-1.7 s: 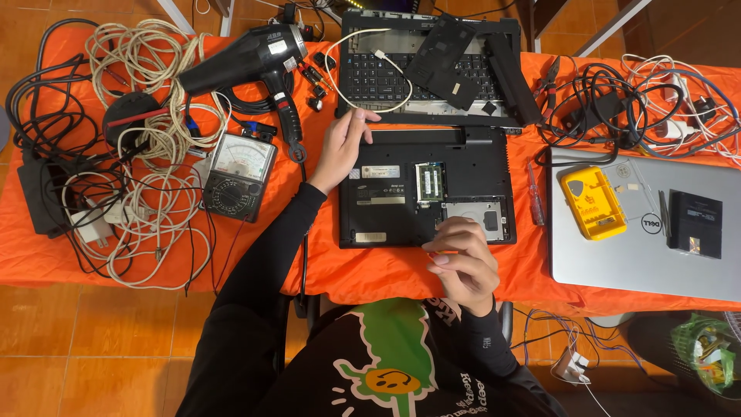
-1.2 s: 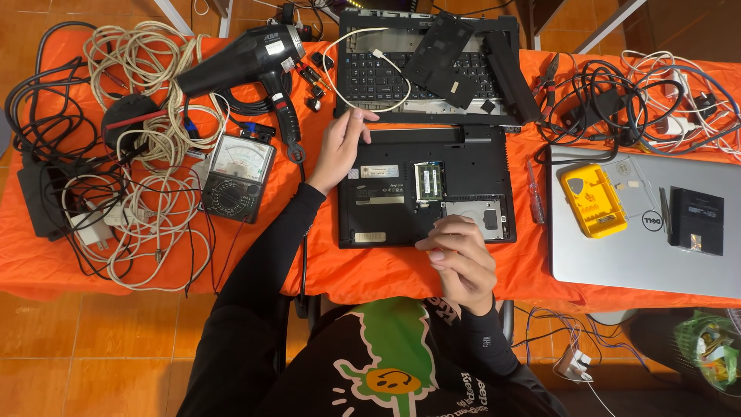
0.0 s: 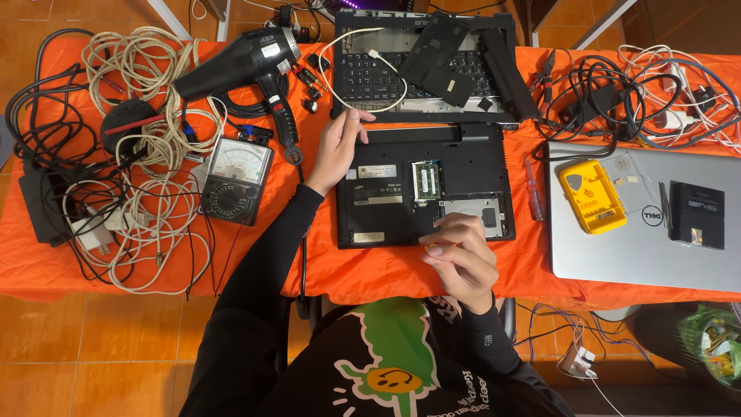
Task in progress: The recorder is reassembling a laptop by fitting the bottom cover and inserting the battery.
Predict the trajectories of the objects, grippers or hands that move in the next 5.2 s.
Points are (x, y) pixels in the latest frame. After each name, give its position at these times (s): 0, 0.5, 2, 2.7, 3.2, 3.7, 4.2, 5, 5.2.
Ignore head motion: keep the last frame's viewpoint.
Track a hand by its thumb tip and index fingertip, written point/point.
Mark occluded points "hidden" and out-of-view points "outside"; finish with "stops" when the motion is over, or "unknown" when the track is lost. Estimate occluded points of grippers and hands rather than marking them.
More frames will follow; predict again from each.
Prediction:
small orange-handled screwdriver: (433, 248) (434, 251) (606, 153) (567, 155) (580, 155) (598, 154) (624, 154) stops
black L-shaped laptop bottom cover: (438, 63) (438, 63) (438, 63) (438, 63) (448, 95) (458, 125) (437, 75) (425, 142) (426, 149)
left hand: (355, 112)/(374, 120) (355, 113)/(373, 121) (357, 96)/(375, 107) (338, 101)/(359, 107) (327, 107)/(337, 91) (324, 119)/(334, 102) (341, 115)/(347, 101) (376, 144)/(396, 119) (375, 144)/(406, 126)
right hand: (420, 254)/(429, 248) (421, 260)/(424, 253) (609, 191)/(626, 197) (564, 206)/(568, 196) (529, 132)/(533, 113) (454, 115)/(466, 114) (456, 114)/(478, 62) (539, 114)/(490, 94) (525, 113)/(478, 98)

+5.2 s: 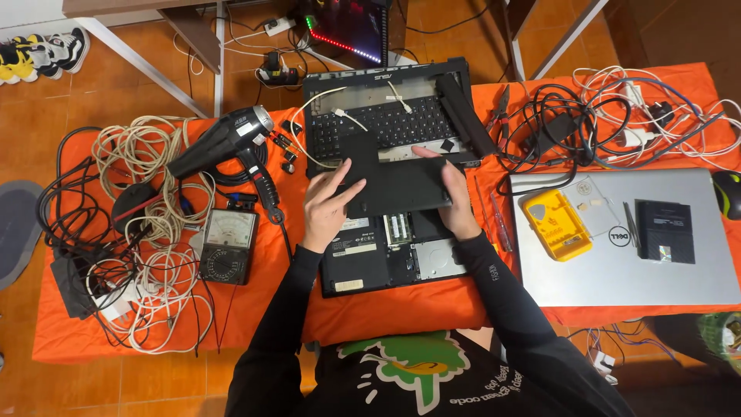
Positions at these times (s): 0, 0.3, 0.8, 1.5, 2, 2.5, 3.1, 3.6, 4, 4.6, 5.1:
black L-shaped laptop bottom cover: (391, 183) (382, 175) (389, 166) stops
left hand: (340, 193)/(360, 180) (336, 187)/(342, 165) (350, 180)/(343, 151) (363, 184)/(347, 145) (368, 187)/(347, 144) (365, 185)/(344, 142) (363, 185)/(343, 140) (362, 179)/(347, 146) (364, 180)/(351, 149) (364, 180)/(348, 148) (369, 183)/(347, 144)
right hand: (447, 165)/(416, 151) (422, 170)/(411, 164) (429, 157)/(417, 153) stops

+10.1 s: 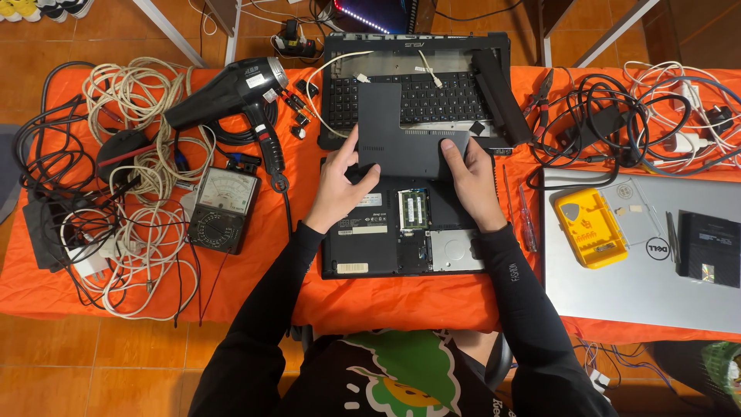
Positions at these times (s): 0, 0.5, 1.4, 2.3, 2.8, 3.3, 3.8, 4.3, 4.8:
black L-shaped laptop bottom cover: (408, 148) (407, 148) (407, 148) (408, 148) (408, 149) (408, 149) (453, 161) (468, 215) (464, 222)
left hand: (376, 171)/(359, 120) (376, 171)/(358, 121) (378, 172)/(360, 120) (379, 172)/(360, 121) (377, 167)/(359, 123) (378, 167)/(360, 122) (355, 147)/(348, 112) (361, 147)/(363, 116) (375, 158)/(387, 142)
right hand: (447, 142)/(438, 137) (447, 143)/(438, 137) (447, 142)/(438, 135) (448, 143)/(439, 133) (448, 143)/(439, 136) (450, 143)/(441, 136) (500, 157)/(490, 155) (515, 214)/(507, 211) (510, 220)/(502, 215)

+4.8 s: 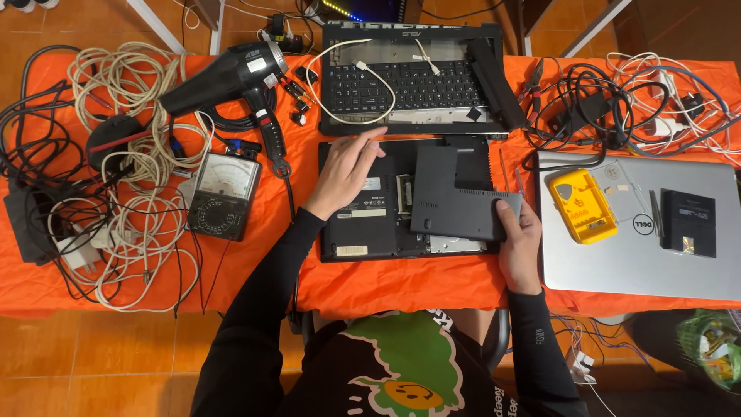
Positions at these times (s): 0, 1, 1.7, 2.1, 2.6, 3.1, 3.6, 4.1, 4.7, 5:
black L-shaped laptop bottom cover: (460, 207) (443, 217) (433, 215) (435, 216) stops
left hand: (373, 145)/(384, 129) (388, 168)/(389, 140) (389, 178)/(390, 152) (384, 170)/(391, 152) (378, 166)/(389, 148) (391, 178)/(390, 157) (394, 184)/(392, 159) (392, 180)/(393, 158) stops
right hand: (505, 204)/(496, 200) (485, 211)/(476, 211) (471, 210)/(466, 213) stops

